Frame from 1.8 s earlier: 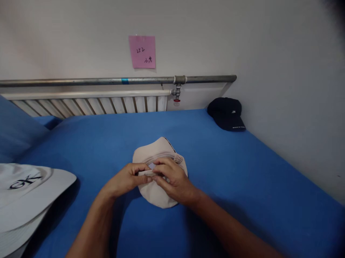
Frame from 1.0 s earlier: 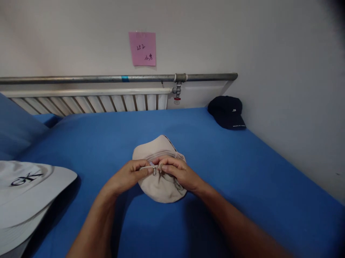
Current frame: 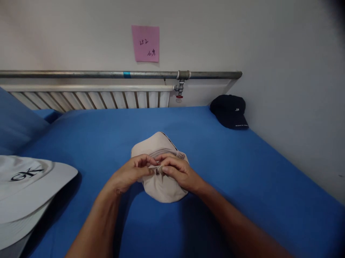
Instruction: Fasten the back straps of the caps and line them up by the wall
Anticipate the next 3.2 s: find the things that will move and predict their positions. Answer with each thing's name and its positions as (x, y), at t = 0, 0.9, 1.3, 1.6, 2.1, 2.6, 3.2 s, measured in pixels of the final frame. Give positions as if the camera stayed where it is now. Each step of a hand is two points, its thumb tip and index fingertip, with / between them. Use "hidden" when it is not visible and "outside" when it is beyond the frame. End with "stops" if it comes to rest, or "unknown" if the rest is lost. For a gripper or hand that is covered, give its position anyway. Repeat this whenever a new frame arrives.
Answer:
left hand: (156, 171)/(156, 165) (159, 169)/(155, 162) (159, 170)/(155, 162) (158, 167)/(153, 161) (160, 167)/(154, 161) (156, 167)/(156, 164) (162, 180)/(154, 186)
right hand: (163, 168)/(160, 172) (166, 171)/(166, 174) (163, 171)/(162, 175) (163, 168)/(162, 168) (160, 169)/(163, 165) (164, 169)/(162, 166) (169, 173)/(171, 174)

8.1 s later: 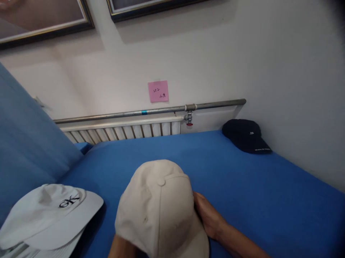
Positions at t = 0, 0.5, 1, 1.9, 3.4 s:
beige baseball cap: (161, 209) (163, 203) (164, 199) (181, 204) (179, 185)
right hand: (181, 191)/(179, 199) (181, 188)/(177, 196) (184, 183)/(178, 189) (202, 171)/(199, 172) (206, 171)/(202, 169)

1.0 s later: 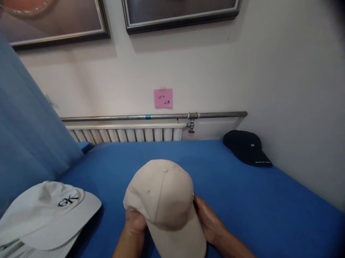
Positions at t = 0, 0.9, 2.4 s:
beige baseball cap: (164, 205) (181, 211) (179, 192)
left hand: (143, 185)/(145, 181) (158, 186)/(163, 182) (157, 182)/(154, 178)
right hand: (185, 190)/(179, 195) (204, 179)/(201, 181) (207, 180)/(203, 177)

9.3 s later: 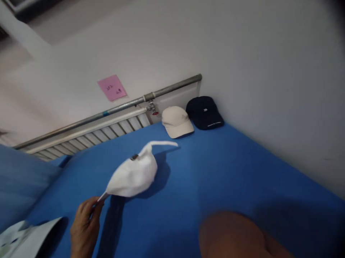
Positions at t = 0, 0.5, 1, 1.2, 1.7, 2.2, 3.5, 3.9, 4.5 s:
white CK baseball cap: (133, 175) (138, 195) (148, 235) (145, 232) (153, 219) (152, 218) (159, 170) (135, 182) (140, 191)

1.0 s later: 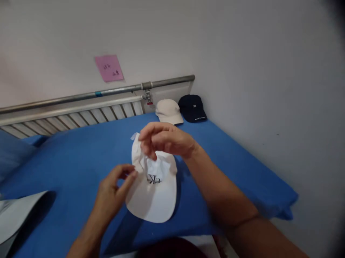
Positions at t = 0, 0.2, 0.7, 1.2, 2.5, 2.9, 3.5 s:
white CK baseball cap: (153, 181) (148, 182) (151, 179) (148, 180) (155, 147) (136, 152) (139, 160)
left hand: (136, 173)/(133, 170) (118, 150)/(118, 153) (136, 151)/(137, 150) (131, 151)/(132, 153) (152, 173)/(160, 167) (112, 154)/(115, 153) (134, 159)/(137, 157)
right hand: (145, 142)/(140, 140) (156, 139)/(156, 140) (154, 164)/(151, 151) (156, 154)/(155, 157) (176, 131)/(177, 132) (150, 148)/(148, 145) (165, 146)/(158, 147)

